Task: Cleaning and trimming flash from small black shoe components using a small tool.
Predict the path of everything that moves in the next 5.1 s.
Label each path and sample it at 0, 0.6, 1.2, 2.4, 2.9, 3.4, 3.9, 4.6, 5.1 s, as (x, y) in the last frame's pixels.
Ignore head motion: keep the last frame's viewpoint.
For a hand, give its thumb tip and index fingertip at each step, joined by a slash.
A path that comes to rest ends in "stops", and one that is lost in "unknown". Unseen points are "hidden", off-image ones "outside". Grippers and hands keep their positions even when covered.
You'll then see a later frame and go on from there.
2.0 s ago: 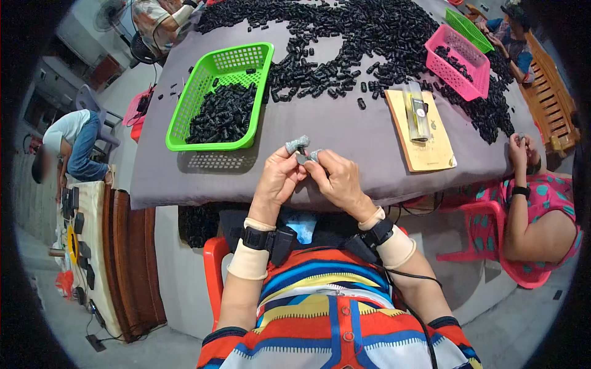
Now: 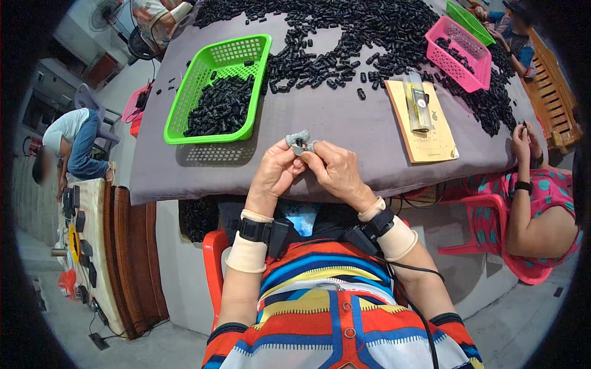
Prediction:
small trimming knife: (304, 149) (311, 143) (355, 122) (318, 137) (308, 145) stops
left hand: (296, 145)/(303, 136) (299, 146)/(303, 134) (327, 106)/(332, 98) (305, 136)/(311, 127) (299, 142)/(305, 131) stops
right hand: (306, 154)/(318, 158) (311, 150)/(321, 154) (360, 125)/(348, 140) (322, 142)/(332, 151) (312, 152)/(321, 155) stops

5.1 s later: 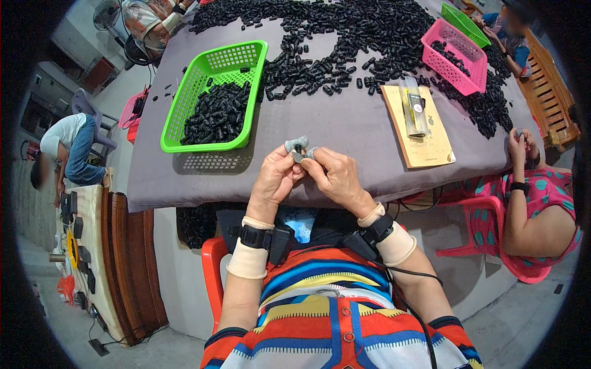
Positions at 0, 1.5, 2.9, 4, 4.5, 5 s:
small trimming knife: (304, 154) (305, 154) (311, 143) (310, 145) (303, 155) (303, 154)
right hand: (306, 161)/(317, 164) (302, 159)/(314, 162) (315, 148)/(325, 157) (314, 150)/(325, 158) (306, 160)/(316, 164) (304, 160)/(316, 164)

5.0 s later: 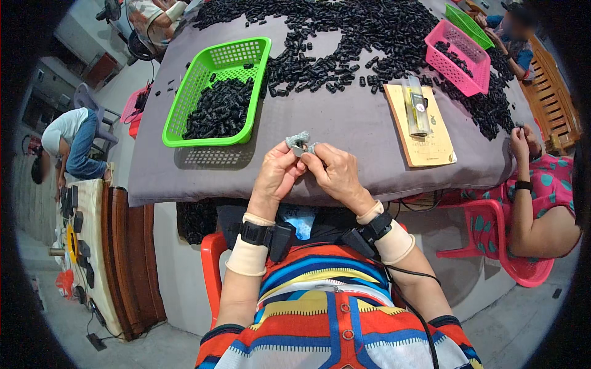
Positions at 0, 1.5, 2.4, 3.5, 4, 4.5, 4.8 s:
small trimming knife: (305, 150) (318, 143) (319, 142) (305, 151) stops
small black shoe component: hidden hidden (311, 143) (298, 145) stops
left hand: (297, 149)/(303, 137) (287, 101)/(289, 91) (314, 149)/(316, 138) (293, 146)/(300, 135) stops
right hand: (306, 155)/(318, 160) (320, 148)/(332, 157) (322, 144)/(330, 156) (311, 153)/(322, 160) (307, 158)/(318, 162) stops

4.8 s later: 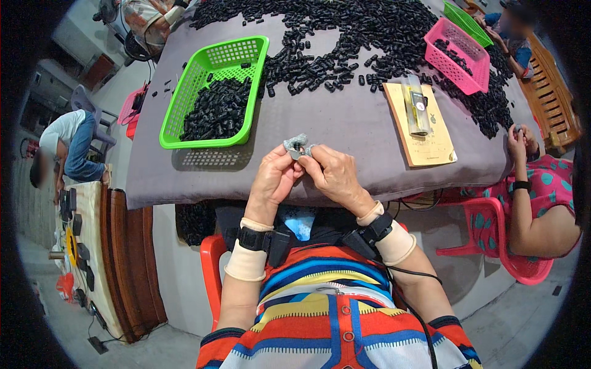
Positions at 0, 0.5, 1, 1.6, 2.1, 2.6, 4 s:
small trimming knife: (302, 152) (302, 152) (313, 137) (315, 138) (321, 135) (326, 132) (302, 153)
left hand: (294, 149)/(301, 139) (295, 148)/(301, 139) (292, 148)/(299, 140) (232, 104)/(231, 96) (296, 84)/(297, 82) (304, 96)/(304, 93) (292, 146)/(298, 133)
right hand: (304, 159)/(314, 162) (301, 158)/(313, 160) (318, 142)/(326, 152) (320, 142)/(330, 155) (326, 139)/(329, 153) (329, 136)/(332, 151) (308, 158)/(319, 162)

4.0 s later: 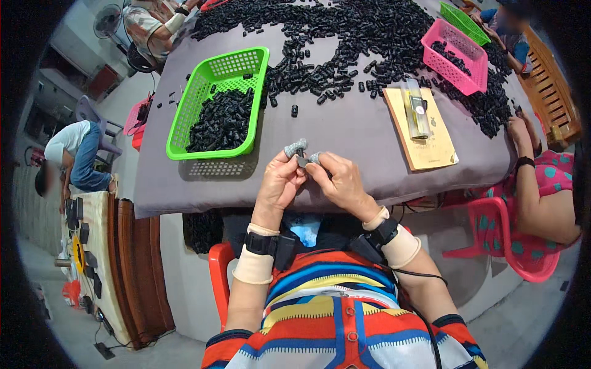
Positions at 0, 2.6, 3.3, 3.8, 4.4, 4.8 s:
small trimming knife: (305, 161) (305, 161) (306, 161) (306, 161) (313, 151) (318, 145)
left hand: (295, 155)/(301, 141) (296, 159)/(302, 148) (297, 160)/(303, 150) (297, 160)/(303, 151) (291, 155)/(293, 144) (261, 106)/(259, 97)
right hand: (311, 166)/(321, 169) (307, 166)/(318, 170) (306, 166)/(318, 169) (307, 168)/(318, 169) (318, 155)/(329, 165) (323, 150)/(333, 162)

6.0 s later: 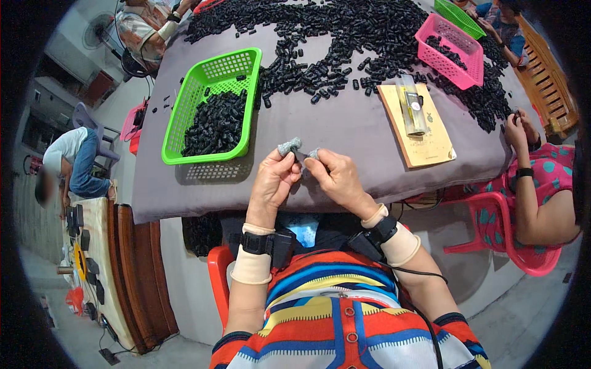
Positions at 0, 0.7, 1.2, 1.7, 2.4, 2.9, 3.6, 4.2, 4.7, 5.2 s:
small trimming knife: (305, 154) (302, 157) (318, 146) (314, 150) (301, 160) (301, 161) (301, 161) (302, 159) (302, 159) (305, 151)
small black shoe component: (294, 152) (294, 154) (305, 159) (305, 159) (296, 154) (296, 154) (296, 155) (296, 153) (296, 153) (268, 139)
left hand: (291, 153)/(296, 142) (291, 155)/(295, 143) (303, 162)/(306, 153) (302, 161)/(306, 152) (291, 158)/(297, 145) (293, 159)/(298, 146) (292, 158)/(298, 149) (293, 159)/(298, 148) (293, 158)/(298, 148) (268, 140)/(267, 128)

